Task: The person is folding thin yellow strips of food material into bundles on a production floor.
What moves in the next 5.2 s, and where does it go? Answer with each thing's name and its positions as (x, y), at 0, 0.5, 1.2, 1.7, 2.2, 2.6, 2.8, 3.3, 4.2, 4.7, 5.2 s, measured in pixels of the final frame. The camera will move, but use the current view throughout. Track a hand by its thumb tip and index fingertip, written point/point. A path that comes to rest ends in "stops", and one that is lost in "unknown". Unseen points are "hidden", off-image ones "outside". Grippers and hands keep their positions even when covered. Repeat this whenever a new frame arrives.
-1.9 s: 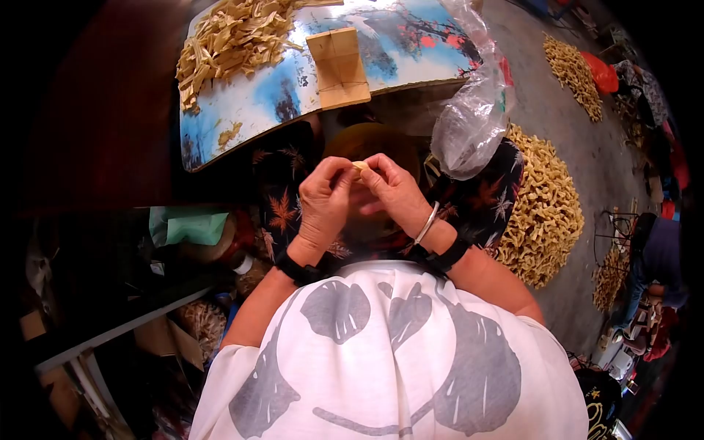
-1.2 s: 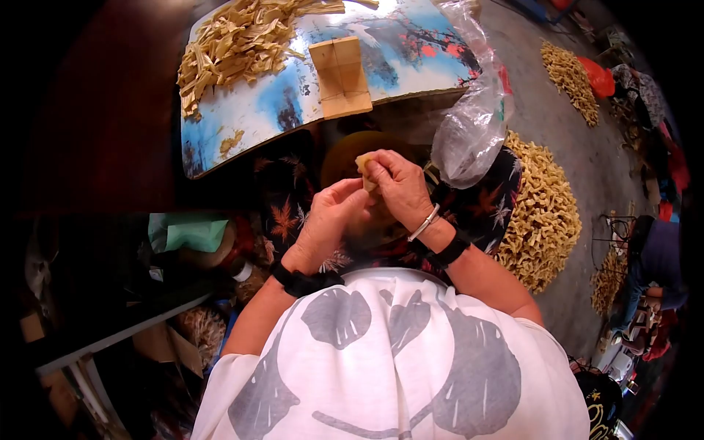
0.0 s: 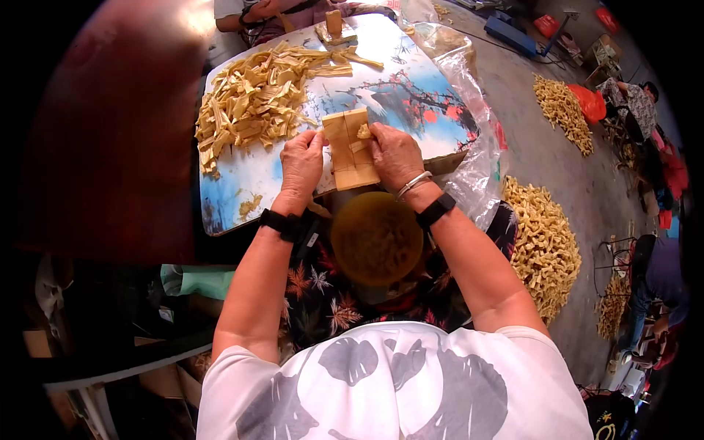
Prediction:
thin yellow tofu skin strip: (354, 141) (379, 202) (386, 252) (380, 244) (373, 239) (365, 244) (362, 247) (376, 238) (349, 138) (377, 200) (380, 264)
left hand: (320, 132)/(324, 139) (371, 211)/(375, 206) (364, 251)/(375, 242) (371, 248)/(376, 235) (367, 247)/(365, 243) (343, 242)/(343, 241) (352, 242)/(354, 240) (365, 244)/(370, 251) (325, 137)/(329, 145) (364, 212)/(360, 205) (374, 259)/(381, 245)
right hand: (370, 139)/(375, 135) (372, 204)/(367, 194) (389, 241)/(388, 242) (377, 242)/(373, 241) (375, 243)/(370, 244) (391, 253)/(392, 247) (371, 255)/(373, 237) (375, 236)/(377, 233) (372, 135)/(376, 135) (371, 202)/(367, 195) (387, 257)/(385, 252)

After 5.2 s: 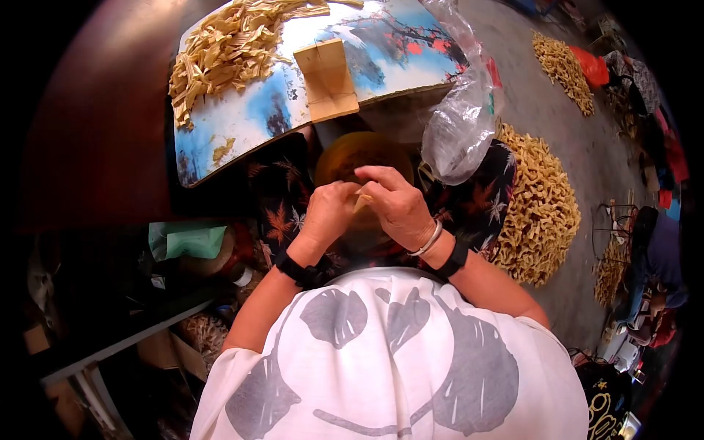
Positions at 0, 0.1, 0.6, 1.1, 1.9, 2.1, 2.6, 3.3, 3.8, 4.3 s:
thin yellow tofu skin strip: (362, 200) (366, 192) (360, 182) (356, 172) (352, 163) (361, 170) (342, 129) (349, 89) hidden hidden
left hand: (357, 196)/(364, 180) (351, 200)/(358, 182) (353, 189)/(360, 173) (354, 186)/(354, 182) (356, 187)/(364, 185) (357, 192)/(364, 198) (326, 141)/(327, 148) (256, 67)/(260, 61) (282, 124)/(290, 115) (309, 139)/(318, 131)
right hand: (368, 190)/(366, 185) (369, 185)/(371, 181) (363, 183)/(363, 180) (360, 173)/(352, 179) (356, 172)/(359, 166) (355, 177)/(362, 171) (352, 114)/(352, 125) (356, 92)/(361, 88) (543, 176)/(540, 173) (472, 247)/(472, 250)

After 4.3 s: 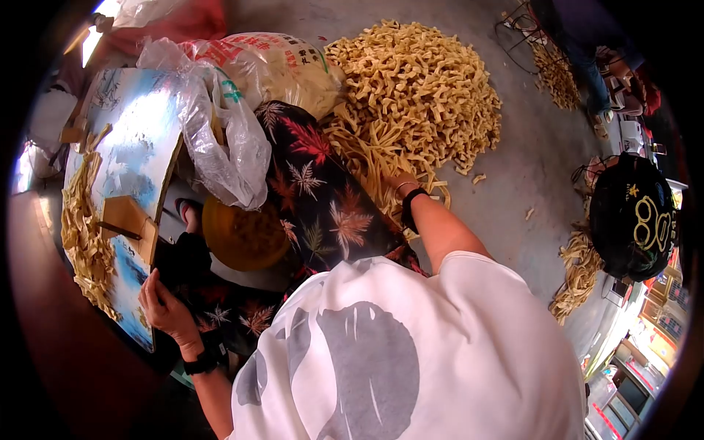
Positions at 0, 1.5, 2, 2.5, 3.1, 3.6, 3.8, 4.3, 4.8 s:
long yellow tofu skin strip: (383, 176) (161, 291) (206, 226) (183, 243) (204, 255) (218, 280) (202, 267) (218, 275) (206, 273)
right hand: (391, 178)/(395, 179) (335, 188)/(334, 182) (185, 258)/(185, 250) (197, 245)/(200, 234) (213, 248)/(219, 251) (216, 283)/(208, 280) (221, 282)/(215, 283) (210, 261)/(215, 263) (207, 274)/(210, 269)

